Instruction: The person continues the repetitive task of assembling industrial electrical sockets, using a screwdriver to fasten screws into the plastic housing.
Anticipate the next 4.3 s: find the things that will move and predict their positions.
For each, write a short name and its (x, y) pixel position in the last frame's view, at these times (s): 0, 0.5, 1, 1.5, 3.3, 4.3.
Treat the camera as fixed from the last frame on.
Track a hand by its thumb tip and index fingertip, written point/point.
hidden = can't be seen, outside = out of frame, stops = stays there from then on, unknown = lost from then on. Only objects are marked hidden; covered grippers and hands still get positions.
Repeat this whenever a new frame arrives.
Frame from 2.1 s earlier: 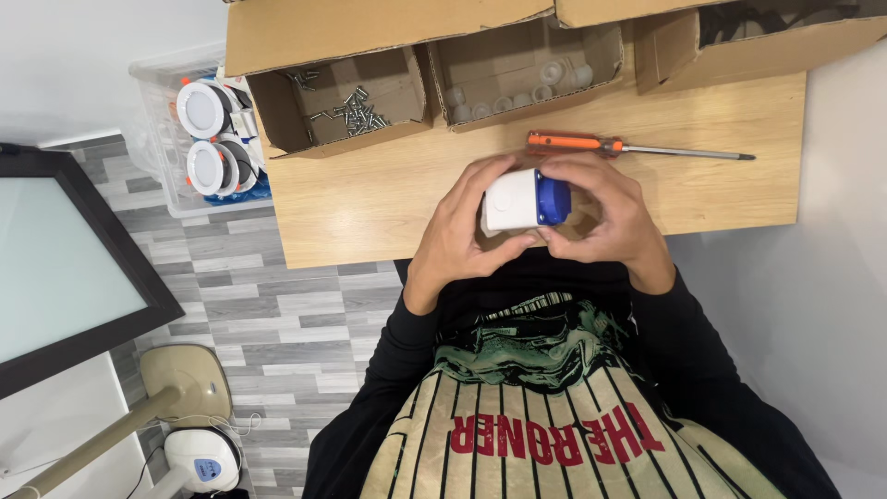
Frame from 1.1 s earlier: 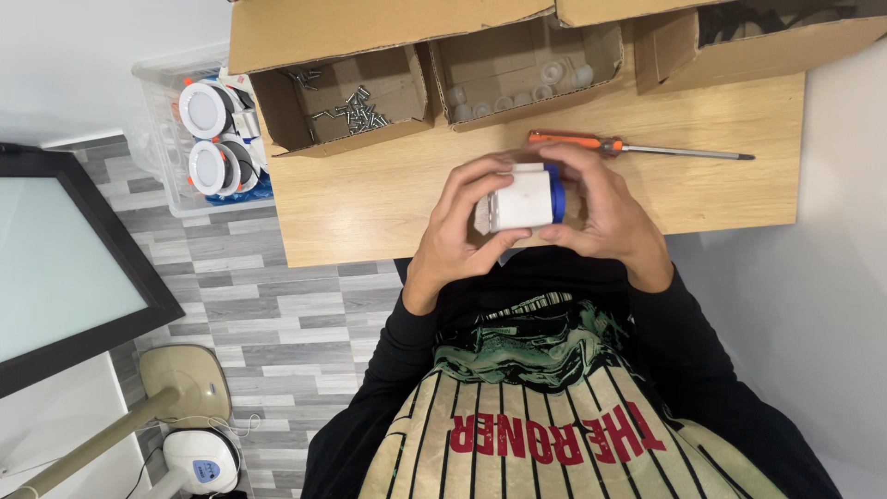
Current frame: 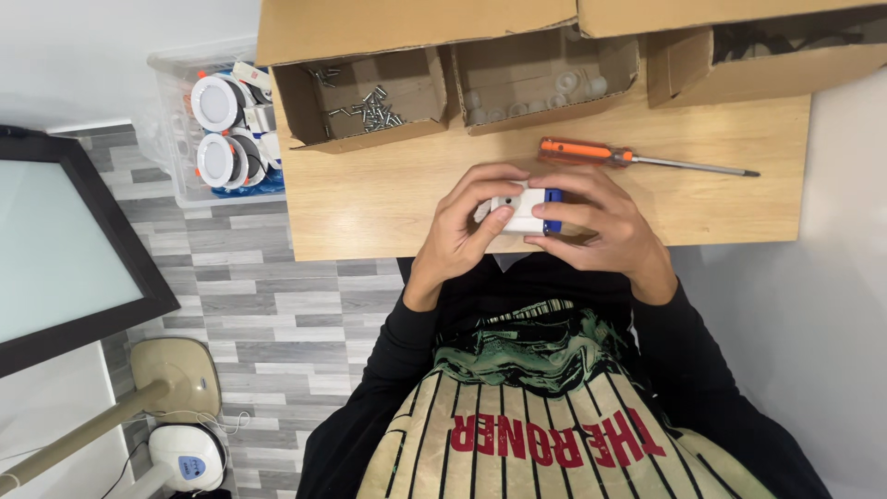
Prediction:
assembled white and blue socket: (524, 211) (517, 211) (258, 219) (238, 156) hidden hidden
left hand: (509, 208)/(523, 183) (525, 238)/(516, 185) (222, 241)/(222, 189) (207, 156)/(222, 146) outside unknown
right hand: (532, 230)/(530, 211) (523, 234)/(531, 201) (520, 241)/(532, 191) (513, 232)/(515, 191) (531, 244)/(525, 215) (536, 238)/(532, 214)

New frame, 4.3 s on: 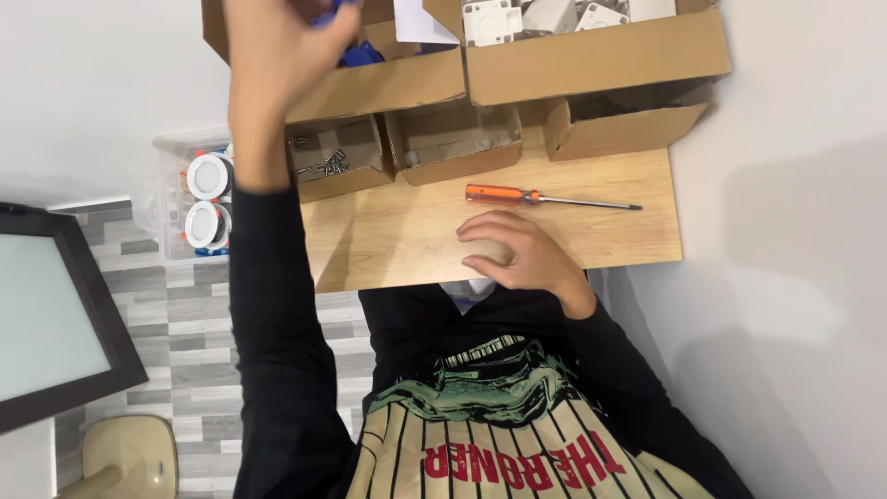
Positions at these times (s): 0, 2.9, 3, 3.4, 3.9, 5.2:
black rubber gasket: hidden hidden hidden (529, 212) (475, 253) (470, 242)

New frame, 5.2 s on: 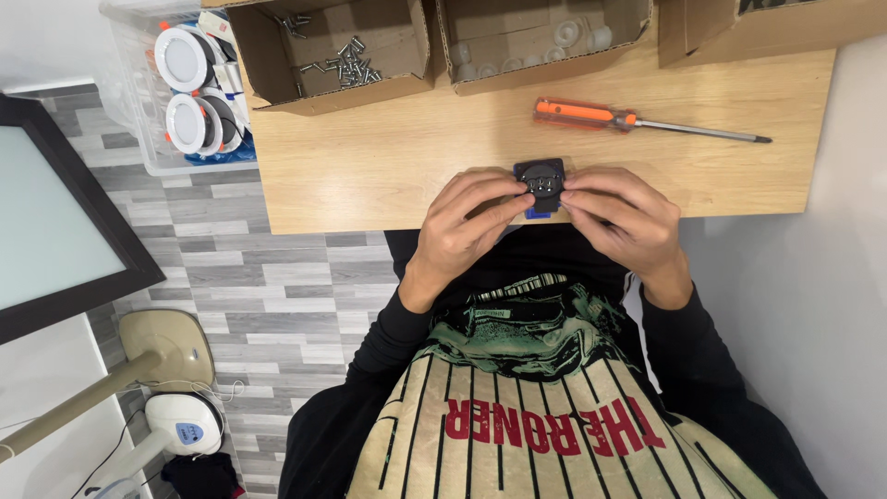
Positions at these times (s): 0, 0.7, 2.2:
left hand: (524, 202)/(534, 200) (524, 202)/(535, 198) (539, 222)/(528, 204)

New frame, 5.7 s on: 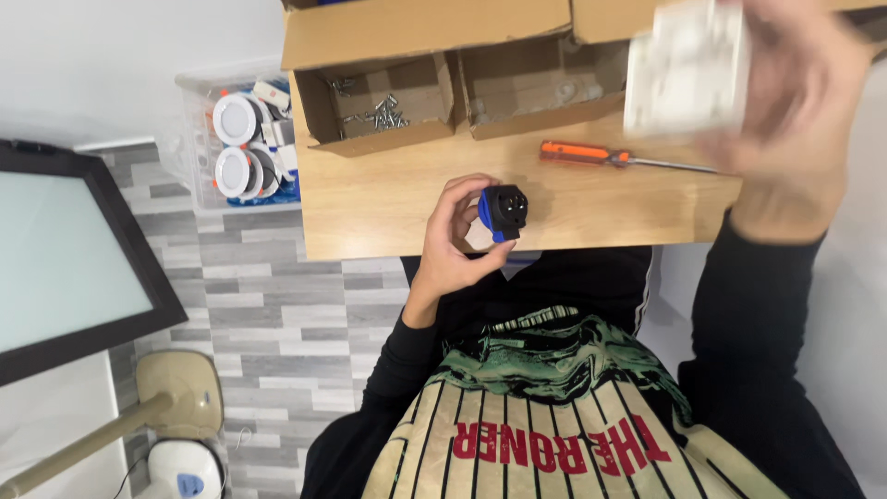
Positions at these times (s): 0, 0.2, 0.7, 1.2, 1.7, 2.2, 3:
blue socket front with black terminal block: (502, 211) (497, 214) (497, 220) (480, 209) (506, 217) (543, 212) (543, 217)
black rubber gasket: (507, 211) (501, 214) (497, 221) (484, 208) (509, 217) hidden hidden
white plastic socket housing: (685, 72) (655, 205) (571, 224) (552, 228) (545, 217) (550, 222) (553, 219)
left hand: (512, 239)/(489, 182) (505, 247)/(484, 187) (506, 257)/(482, 192) (490, 244)/(459, 173) (512, 251)/(487, 182) (550, 236)/(556, 193) (550, 245)/(561, 206)
right hand: (688, 156)/(709, 27) (652, 255)/(654, 155) (554, 258)/(578, 185) (544, 254)/(546, 190) (556, 254)/(543, 171) (547, 250)/(545, 178) (544, 246)/(541, 179)

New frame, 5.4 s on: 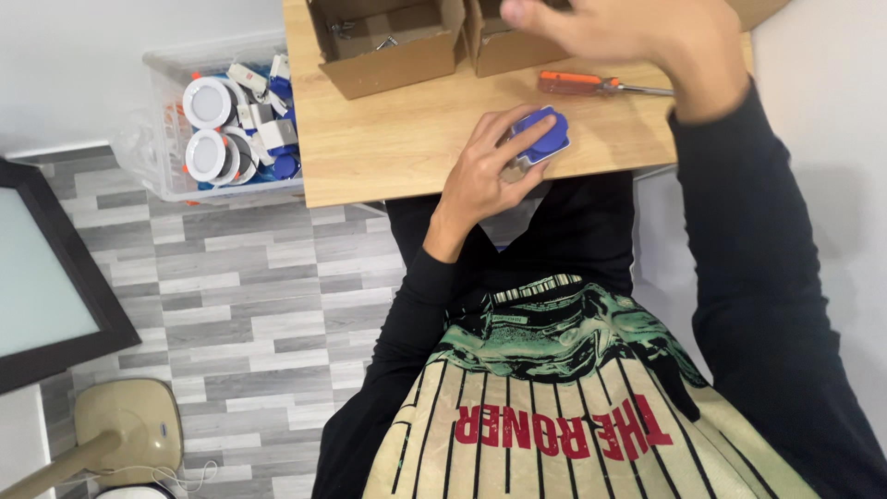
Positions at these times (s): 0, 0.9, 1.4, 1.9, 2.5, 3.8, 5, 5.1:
blue socket front with black terminal block: (542, 134) (567, 128) (556, 126) (554, 107) (549, 66) (539, 78) (535, 104) (532, 102)
white plastic socket housing: (538, 147) (565, 142) (552, 138) (544, 121) (549, 74) (544, 82) stops
small white cable gland: hidden (627, 125) (614, 137) (596, 132) (578, 98) (566, 107) hidden hidden
left hand: (550, 163)/(550, 120) (576, 168)/(559, 121) (578, 173)/(553, 114) (555, 147)/(559, 102) (568, 111)/(552, 64) (560, 121)/(537, 74) (545, 130)/(548, 111) (549, 138)/(538, 103)
right hand: (505, 5)/(542, 26) (621, 131)/(623, 117) (604, 143)/(616, 125) (594, 143)/(599, 118) (576, 104)/(579, 87) (562, 116)/(570, 92) (579, 106)/(569, 152) (585, 106)/(574, 150)

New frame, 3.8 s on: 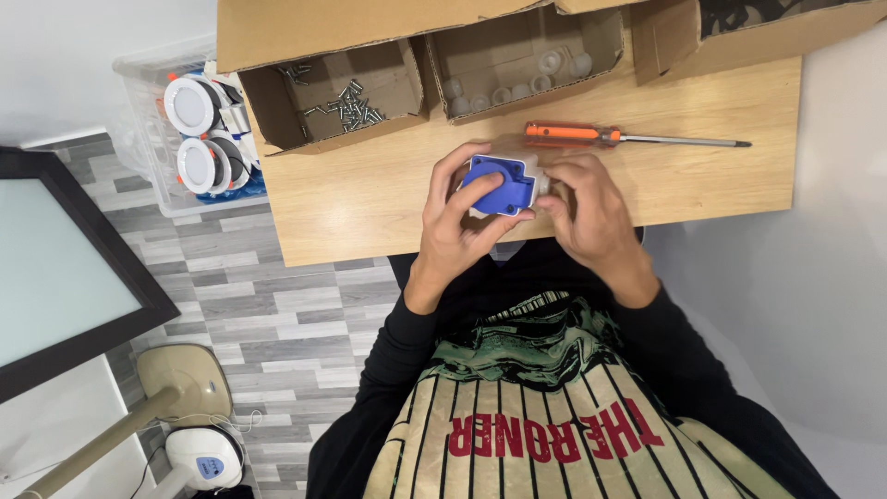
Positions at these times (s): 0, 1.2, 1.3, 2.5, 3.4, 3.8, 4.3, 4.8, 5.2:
blue socket front with black terminal block: (498, 186) (493, 217) (491, 210) (510, 201) (507, 203) (511, 202) (514, 206) (509, 216) (509, 216)
white plastic socket housing: (504, 189) (498, 185) (501, 182) (506, 208) (503, 211) (507, 211) (511, 214) (503, 224) (503, 224)
orange-handled screwdriver: (615, 136) (615, 136) (615, 136) (645, 88) (396, 78) (412, 72) (517, 90) (640, 145) (647, 167)
small metal screw: hidden hidden hidden hidden hidden hidden (326, 109) (413, 161) (429, 200)
left hand: (531, 211)/(499, 173) (513, 224)/(510, 218) (520, 226)/(498, 210) (534, 225)/(523, 189) (532, 225)/(523, 191) (532, 224)/(523, 189) (533, 228)/(524, 188) (412, 198)/(397, 167) (437, 207)/(434, 191)
right hand: (536, 199)/(548, 163) (562, 171)/(551, 215) (568, 171)/(558, 210) (708, 116)/(698, 90) (418, 95)/(439, 69) (430, 95)/(444, 60) (576, 106)/(657, 81) (742, 181)/(721, 128) (750, 192)/(737, 145)

